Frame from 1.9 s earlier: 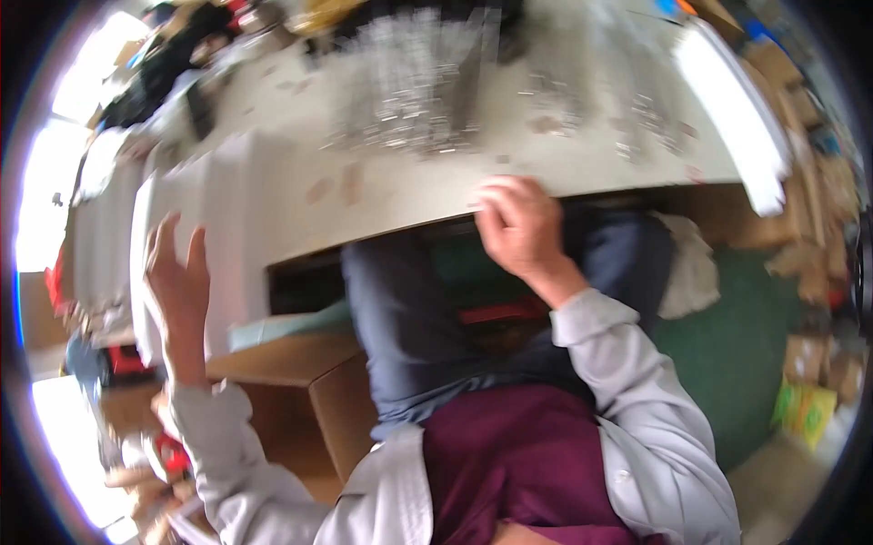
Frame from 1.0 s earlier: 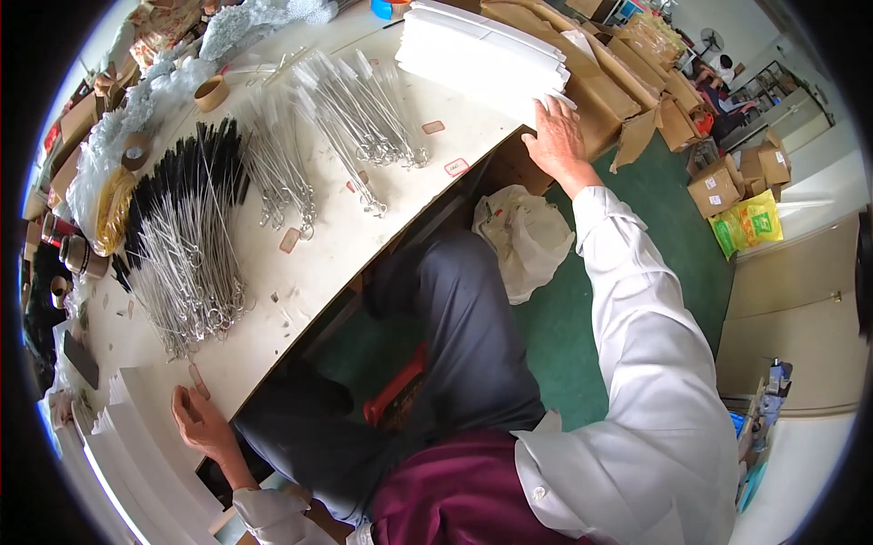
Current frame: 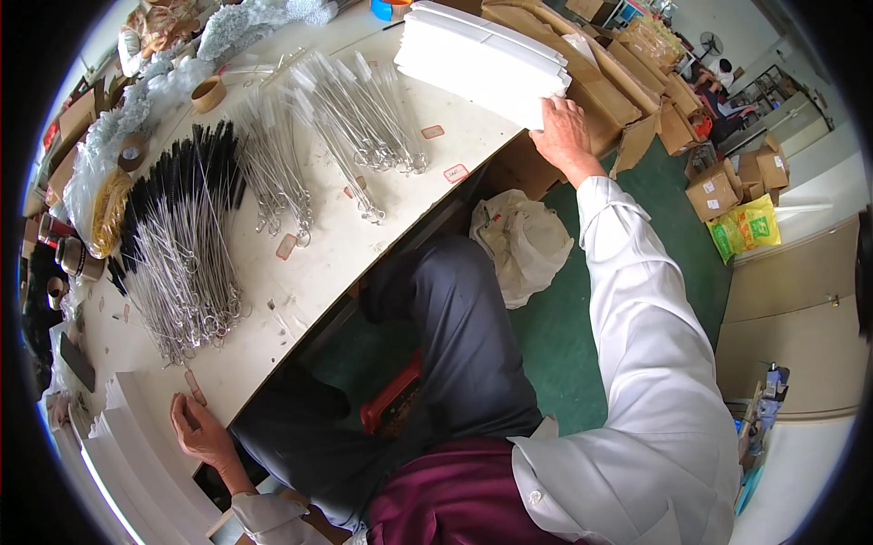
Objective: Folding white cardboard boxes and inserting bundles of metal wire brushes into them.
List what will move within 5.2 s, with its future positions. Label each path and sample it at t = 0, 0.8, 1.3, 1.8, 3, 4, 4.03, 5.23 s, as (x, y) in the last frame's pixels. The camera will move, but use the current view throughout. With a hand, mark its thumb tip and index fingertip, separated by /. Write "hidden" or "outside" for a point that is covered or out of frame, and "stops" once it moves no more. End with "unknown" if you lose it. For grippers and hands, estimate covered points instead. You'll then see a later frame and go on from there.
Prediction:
long white cardboard box: (475, 74) (447, 66) (240, 330) (248, 403) (259, 402) (268, 383) (268, 383) (265, 343)
left hand: (186, 402)/(179, 396) (188, 404)/(181, 399) (279, 402)/(239, 375) (305, 389)/(269, 338) (298, 388)/(269, 354) (284, 399)/(249, 364) (286, 397)/(250, 361) (265, 373)/(229, 350)
right hand: (536, 129)/(543, 99) (513, 122)/(525, 88) (360, 315)/(314, 275) (333, 364)/(286, 346) (306, 352)/(310, 357) (321, 355)/(276, 329) (321, 355)/(275, 330) (310, 326)/(274, 296)

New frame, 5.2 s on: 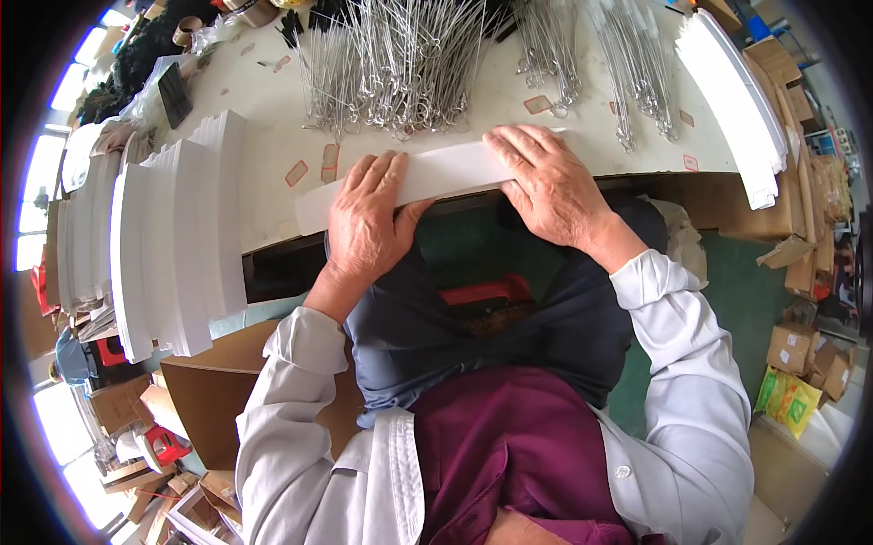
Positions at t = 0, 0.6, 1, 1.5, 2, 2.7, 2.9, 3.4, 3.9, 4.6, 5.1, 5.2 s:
long white cardboard box: (434, 172) (447, 172) (456, 210) (429, 287) (441, 296) (451, 294) (455, 294) (454, 295) (459, 295) (455, 297) stops
left hand: (424, 197)/(402, 152) (376, 214)/(364, 165) (355, 250)/(345, 205) (445, 280)/(429, 234) (451, 304)/(432, 248) (466, 298)/(451, 262) (471, 296)/(455, 267) (473, 297)/(441, 249) (472, 302)/(447, 270) (466, 308)/(444, 266) stops
right hand: (505, 185)/(494, 136) (517, 185)/(524, 131) (549, 190)/(542, 150) (497, 250)/(493, 212) (475, 267)/(467, 258) (467, 281)/(464, 267) (471, 278)/(467, 261) (464, 280)/(459, 275) (468, 276)/(469, 277) (465, 283)/(463, 277) (456, 303)/(457, 267) (454, 303)/(455, 265)

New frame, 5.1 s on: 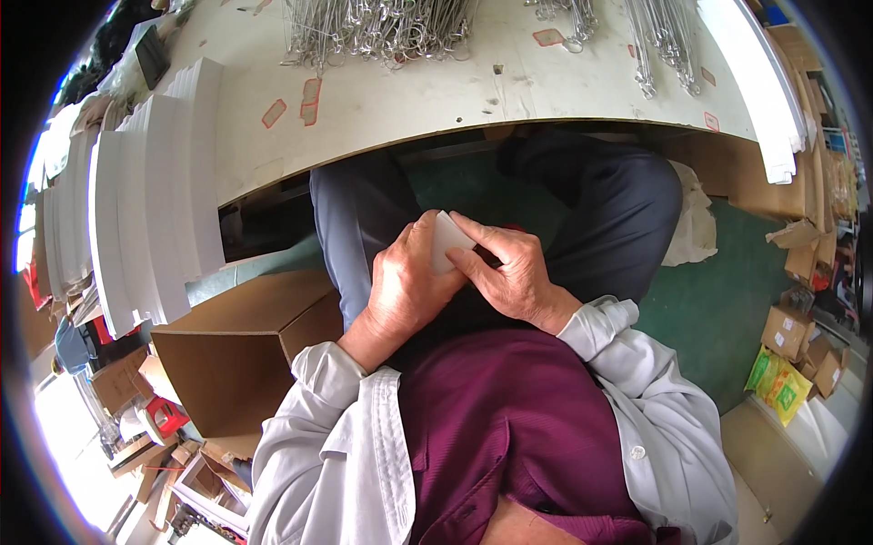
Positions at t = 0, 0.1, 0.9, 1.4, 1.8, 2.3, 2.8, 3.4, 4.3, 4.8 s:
long white cardboard box: (445, 245) (444, 244) (407, 246) (245, 155) (246, 137) stops
left hand: (460, 257)/(433, 209) (460, 256)/(435, 209) (422, 273)/(390, 217) (268, 102)/(236, 118) (344, 49)/(336, 50) (331, 30)/(335, 30) (369, 54)/(372, 48) (393, 46)/(391, 33) (391, 64)/(397, 62) (372, 96)/(379, 102)
right hand: (453, 252)/(454, 211) (450, 251)/(452, 209) (484, 164)/(477, 135) (521, 78)/(517, 63) (520, 79)/(518, 69) (522, 83)/(521, 72) (429, 31)/outside (442, 30)/(443, 11) (434, 46)/(416, 61) (406, 30)/(379, 56)

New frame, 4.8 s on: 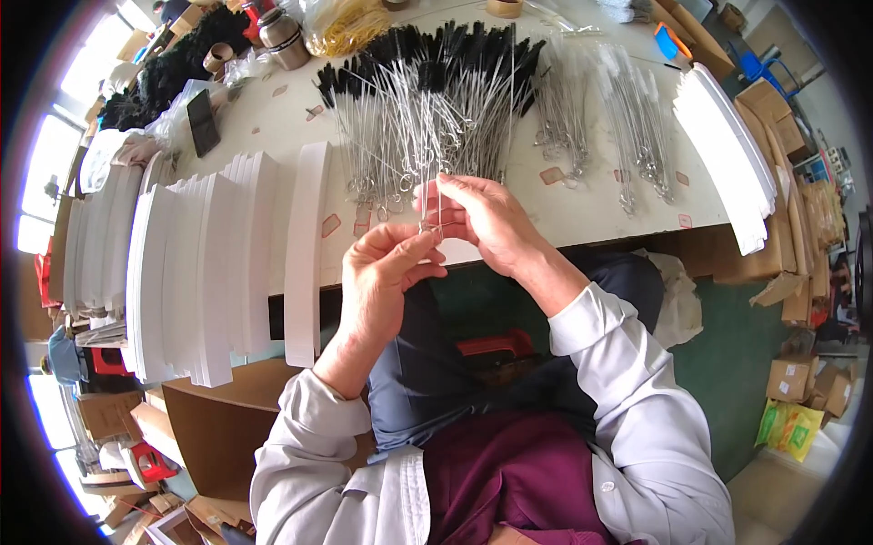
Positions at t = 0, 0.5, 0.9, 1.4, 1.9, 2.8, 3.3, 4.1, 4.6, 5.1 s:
bunch of black-bristled wire brushes: (431, 163) (444, 163) (614, 157) (651, 175) (647, 172) (605, 150) (605, 150) (616, 149) (506, 238) (509, 251)
bunch of white-bristled wire brushes: hidden hidden hidden hidden (607, 139) (599, 135) (577, 167) (486, 190) (509, 298) (504, 294)
left hand: (418, 231)/(421, 235) (476, 296)/(478, 305) (533, 292)/(530, 299) (619, 194)/(592, 187) (606, 166)/(594, 174) (590, 158)/(582, 177) (550, 209)/(541, 240) (386, 299)/(396, 331) (434, 324)/(424, 352) (424, 294)/(435, 288)
right hand: (442, 174)/(419, 192) (450, 169)/(424, 169) (611, 160)/(596, 162) (647, 179)/(633, 183) (646, 177)/(632, 179) (606, 149)/(593, 154) (604, 148)/(593, 156) (612, 146)/(600, 150) (540, 251)/(539, 259) (529, 275)/(531, 287)

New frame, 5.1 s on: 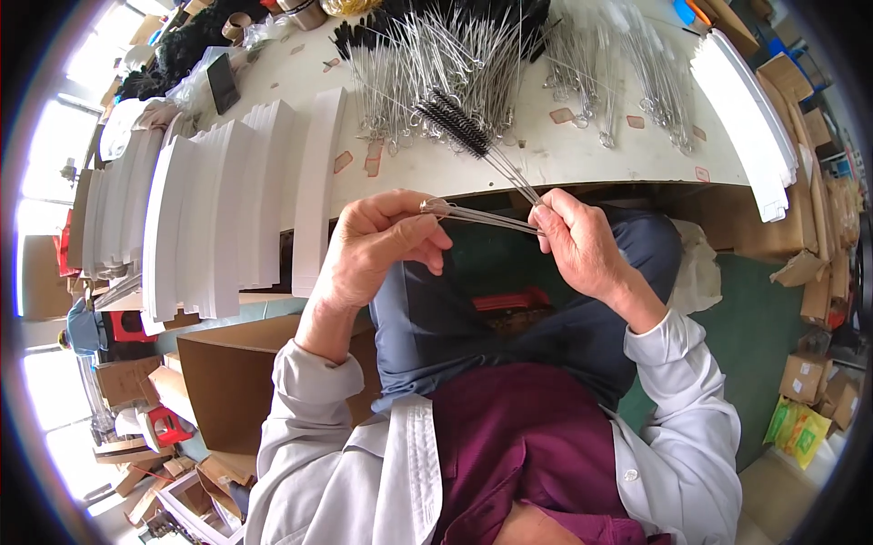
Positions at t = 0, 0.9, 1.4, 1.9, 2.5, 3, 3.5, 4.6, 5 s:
long white cardboard box: (315, 188) (315, 188) (315, 188) (315, 188) (315, 188) (315, 188) (317, 180) (281, 144) (298, 147)
bunch of black-bristled wire brushes: (518, 184) (486, 203) (484, 216) (483, 218) (485, 218) (474, 220) (496, 206) (461, 259) (452, 256)
bunch of white-bristled wire brushes: (511, 223) (493, 236) (493, 239) (492, 237) (499, 237) (487, 233) (505, 216) (484, 266) (480, 266)
left hand: (427, 214)/(441, 212) (401, 199)/(410, 179) (382, 194)/(391, 177) (368, 183)/(376, 164) (447, 206)/(450, 208) (460, 189)/(479, 208) (335, 212)/(296, 195) (320, 148)/(331, 138) (347, 156)/(373, 150)
right hand: (538, 208)/(541, 222) (510, 233)/(507, 254) (518, 247)/(508, 250) (515, 253)/(510, 249) (514, 253)/(514, 254) (500, 247)/(492, 225) (521, 235)/(508, 228) (507, 274)/(494, 297) (500, 275)/(491, 297)

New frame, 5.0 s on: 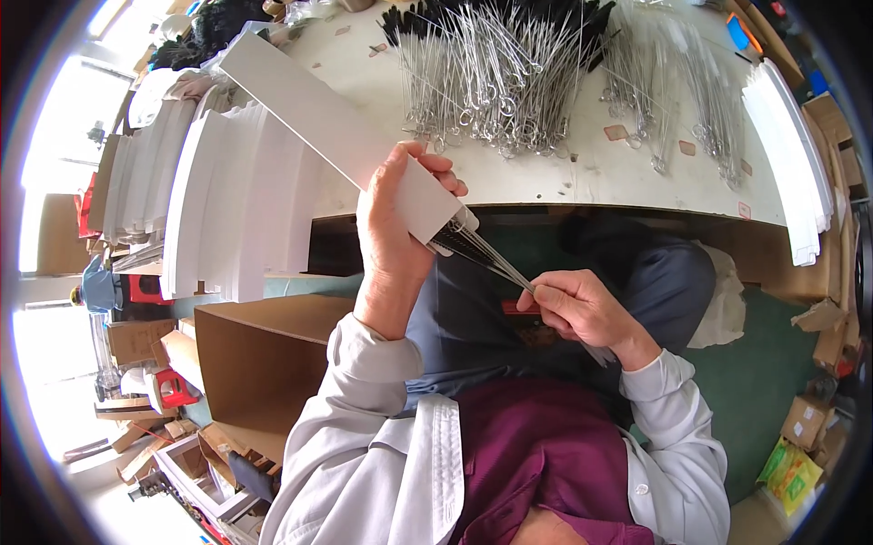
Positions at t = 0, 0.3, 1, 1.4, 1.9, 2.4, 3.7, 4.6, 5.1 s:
long white cardboard box: (341, 134) (397, 144) (401, 161) (440, 178) (454, 267) (467, 287) (479, 304) (510, 291) (518, 296)
bunch of black-bristled wire brushes: (491, 264) (510, 255) hidden hidden hidden hidden hidden hidden hidden
bunch of white-bristled wire brushes: (518, 278) (523, 262) (539, 237) (541, 244) (544, 251) (547, 259) (530, 267) hidden hidden
left hand: (394, 150)/(421, 146) (451, 171)/(471, 173) (438, 166)/(466, 172) (499, 204)/(530, 211) (498, 294)/(524, 232) (489, 291)/(492, 245) (504, 305)/(494, 265) (516, 311)/(512, 250) (518, 317)/(522, 268)
right hand: (538, 290)/(525, 311) (533, 269)/(521, 292) (565, 255)/(561, 257) (532, 226)/(526, 227) (529, 268)/(533, 261) (563, 253)/(559, 246) (537, 271)/(536, 252) (544, 281)/(531, 263) (534, 285)/(531, 274)

